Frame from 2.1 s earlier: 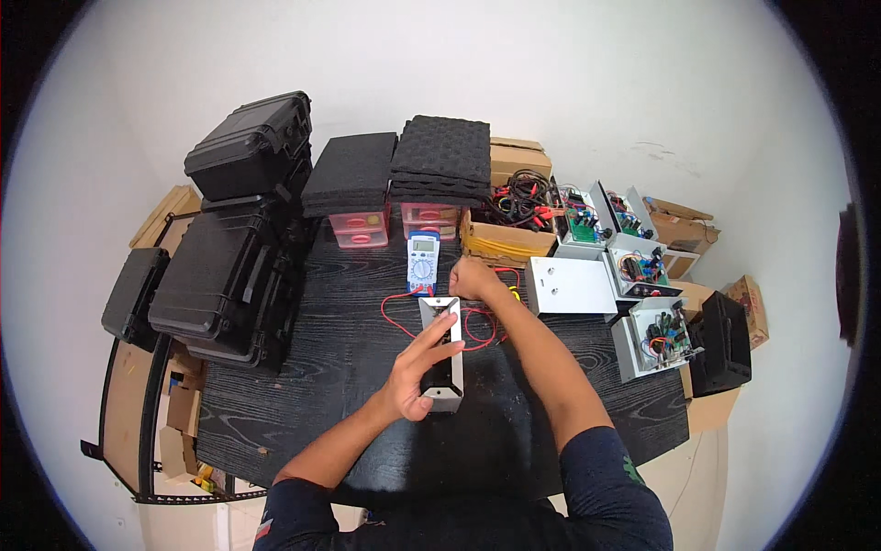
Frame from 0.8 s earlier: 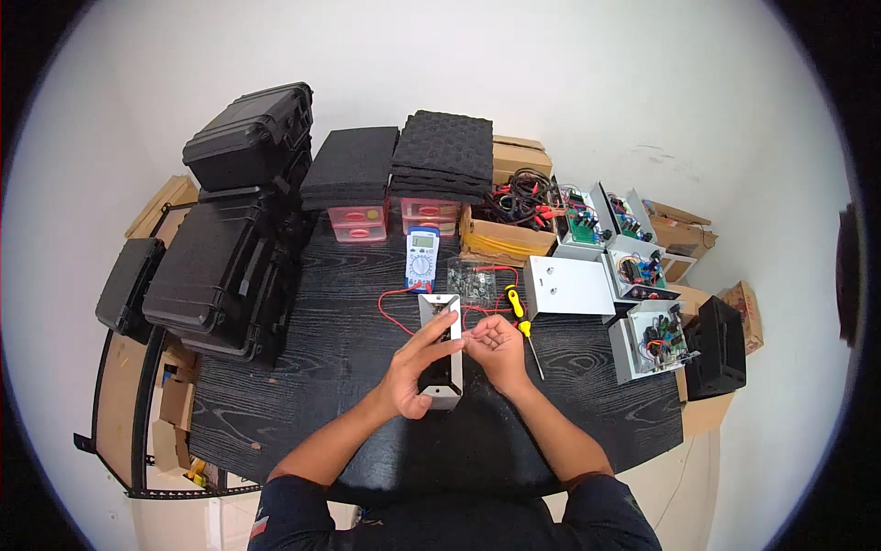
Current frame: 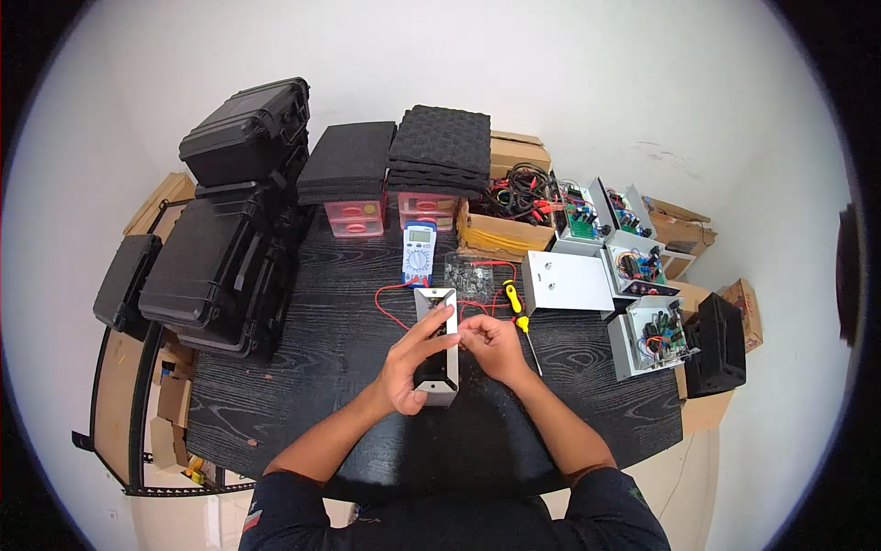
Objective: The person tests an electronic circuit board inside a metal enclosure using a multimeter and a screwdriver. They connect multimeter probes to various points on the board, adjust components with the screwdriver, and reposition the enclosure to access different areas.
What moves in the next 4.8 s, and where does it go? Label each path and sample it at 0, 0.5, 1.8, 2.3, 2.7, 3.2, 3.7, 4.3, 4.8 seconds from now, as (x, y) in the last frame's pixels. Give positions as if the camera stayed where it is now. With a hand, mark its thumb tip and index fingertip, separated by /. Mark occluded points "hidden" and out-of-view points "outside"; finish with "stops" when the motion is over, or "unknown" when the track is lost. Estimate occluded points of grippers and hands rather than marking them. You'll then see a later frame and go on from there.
open metal enclosure with circuit board: (436, 346) (436, 346) (437, 347) (465, 346) (463, 359) (446, 377) stops
yellow and black screwdriver: (519, 313) (519, 313) (519, 313) (519, 313) (523, 309) (514, 308) (506, 306) (468, 321) (462, 326)
left hand: (423, 396)/(455, 334) (425, 394)/(453, 336) (427, 394)/(455, 334) (458, 410)/(436, 300) (452, 409)/(451, 310) (443, 419)/(458, 334) (453, 420)/(449, 331) (456, 422)/(446, 332) unknown
right hand: (458, 336)/(456, 330) (466, 346)/(463, 336) (457, 339)/(461, 331) (475, 329)/(473, 326) (512, 323)/(518, 315) (520, 321)/(523, 308) (511, 322)/(515, 294) (480, 342)/(479, 321) (471, 349)/(475, 327)

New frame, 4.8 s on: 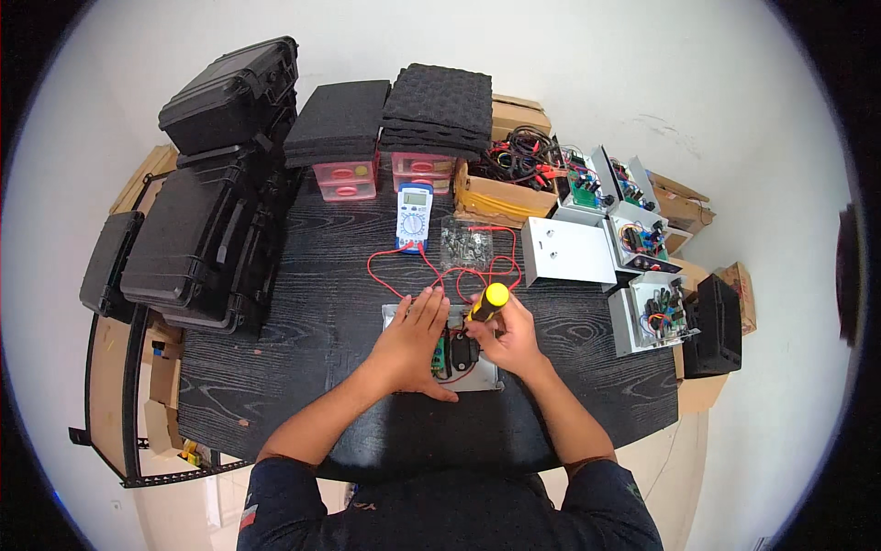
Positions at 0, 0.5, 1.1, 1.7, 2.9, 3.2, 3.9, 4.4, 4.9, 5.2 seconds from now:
open metal enclosure with circuit board: (443, 349) (442, 349) (442, 349) (443, 350) (441, 350) (441, 350) (442, 347) (440, 347) (434, 360) (425, 365)
yellow and black screwdriver: (482, 309) (485, 312) (480, 312) (489, 315) (477, 348) (482, 353) (518, 279) (516, 279) (530, 281) (530, 281)
right hand: (470, 320)/(475, 297) (465, 325)/(479, 294) (469, 326)/(487, 283) (481, 329)/(504, 289) (463, 368)/(479, 335) (467, 368)/(485, 332) (509, 284)/(519, 259) (500, 285)/(507, 273) (479, 365)/(483, 342) (460, 407)/(458, 389)

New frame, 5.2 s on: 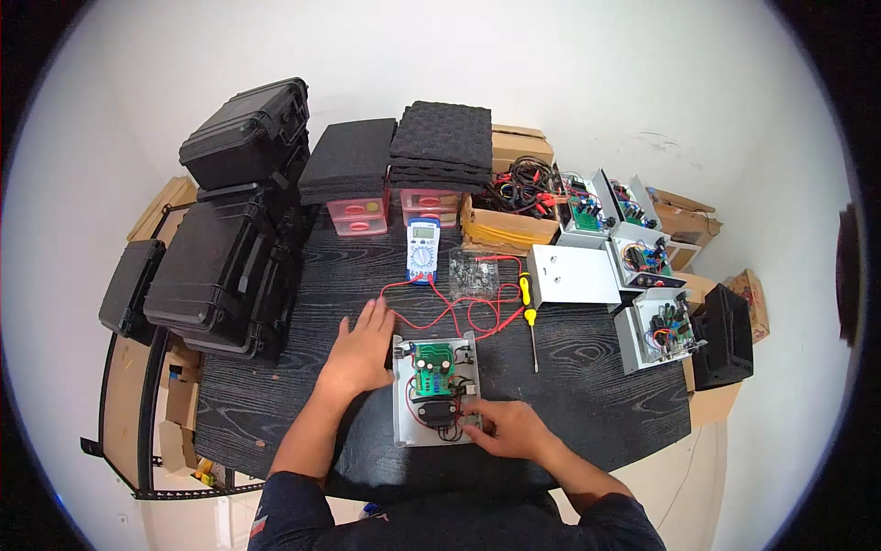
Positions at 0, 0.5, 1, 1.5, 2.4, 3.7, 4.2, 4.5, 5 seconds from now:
open metal enclosure with circuit board: (436, 390) (432, 396) (450, 424) (453, 376) (453, 361) stops
left hand: (394, 382)/(390, 321) (405, 374)/(410, 352) (448, 441)/(459, 370) (430, 414)/(437, 331) (437, 405)/(438, 318) (428, 259)/(414, 259) (423, 260)/(415, 253) (421, 261)/(414, 253) (414, 289)/(406, 270)
right hand: (470, 428)/(468, 410) (487, 414)/(484, 388) (488, 465)/(468, 381) (486, 417)/(475, 338) (504, 345)/(506, 319) (512, 334)/(510, 326) stops

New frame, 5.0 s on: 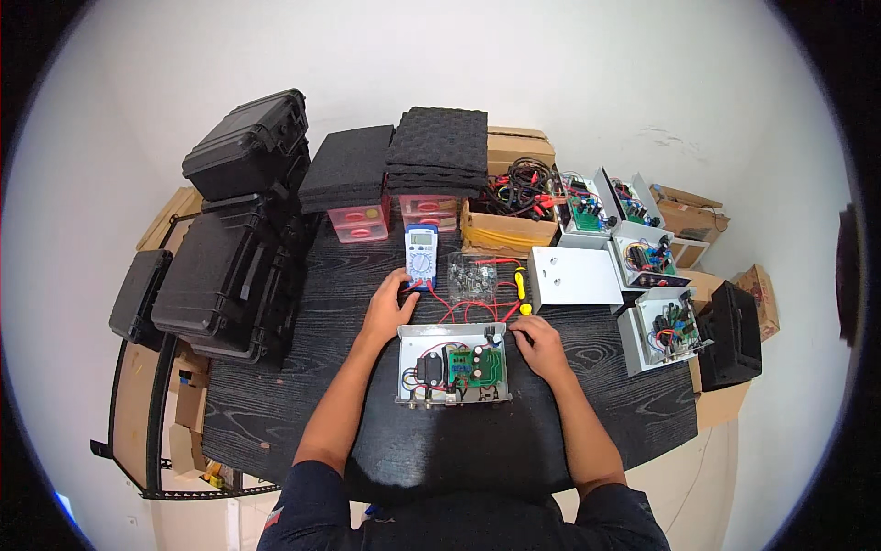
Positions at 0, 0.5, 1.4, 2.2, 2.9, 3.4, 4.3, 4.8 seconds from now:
red multimeter probe: (511, 313) (511, 313) (511, 313) (507, 314) (549, 261) (521, 281) (539, 262) (550, 260)
red multimeter probe: (489, 260) (489, 260) (489, 260) (489, 260) (489, 260) (489, 260) (489, 260) (509, 313)
left hand: (416, 294)/(407, 275) (419, 270)/(426, 255) (418, 269)/(417, 255) (455, 340)/(455, 333) (455, 342)/(455, 336) (456, 343)/(453, 338) (502, 330)/(497, 316) (463, 302)/(470, 293)
right hand: (517, 334)/(515, 327) (516, 335)/(514, 329) (520, 335)/(517, 327) (513, 324)/(509, 317) (553, 254)/(550, 249) (519, 283)/(516, 286) (540, 262)/(541, 254) (544, 270)/(543, 254)

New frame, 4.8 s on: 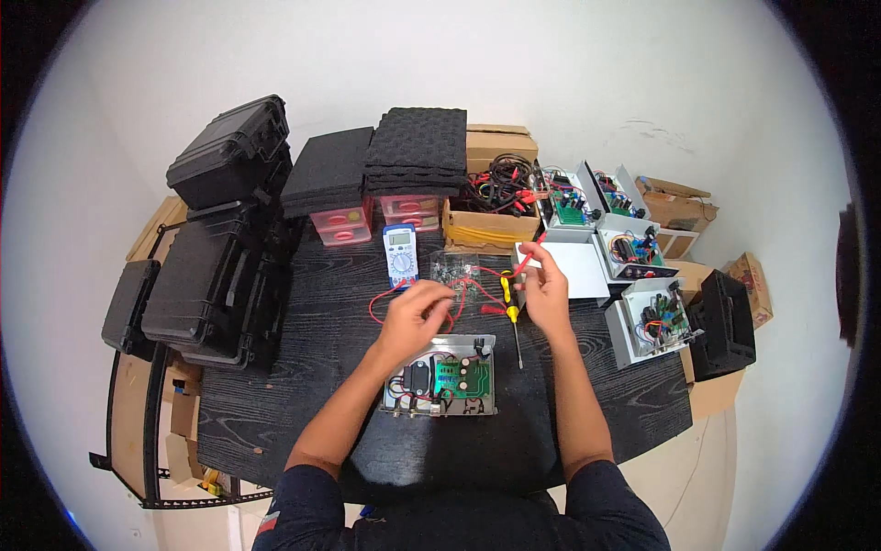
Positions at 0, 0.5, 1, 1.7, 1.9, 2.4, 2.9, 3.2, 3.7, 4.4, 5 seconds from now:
red multimeter probe: (530, 255) (526, 266) (538, 266) (532, 265) (534, 264) (539, 261) (548, 263) (550, 264) (556, 259) (516, 331) (489, 349)
red multimeter probe: (493, 310) (420, 289) (400, 297) (437, 293) (448, 291) (480, 287) (453, 266) (418, 264) (357, 272) (401, 323) (438, 344)
left hand: (445, 301)/(452, 291) (355, 264)/(358, 263) (348, 295)/(338, 293) (476, 327)/(466, 317) (469, 330)/(470, 320) (468, 300)/(465, 298) (437, 275)/(435, 270) (386, 245)/(400, 248) (340, 277)/(341, 272) (402, 324)/(396, 319) (429, 335)/(426, 331)
right hand: (527, 265)/(526, 250) (522, 270)/(522, 275) (536, 259)/(531, 275) (527, 265)/(522, 277) (527, 264)/(520, 274) (537, 256)/(527, 270) (546, 254)/(535, 264) (547, 254)/(539, 264) (550, 254)/(543, 254) (509, 329)/(504, 330) (482, 353)/(481, 346)

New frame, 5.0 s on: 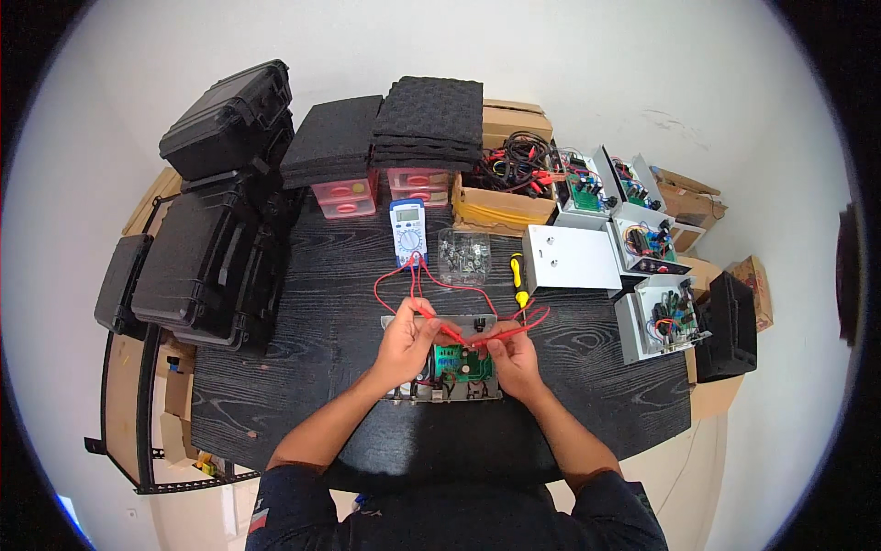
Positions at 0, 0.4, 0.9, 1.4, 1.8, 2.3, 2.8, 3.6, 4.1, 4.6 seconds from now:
left hand: (435, 319)/(432, 314) (449, 330)/(446, 313) (451, 331)/(449, 325) (457, 338)/(454, 325) (457, 341)/(454, 328) (447, 339)/(445, 326) (447, 341)/(446, 328) stops

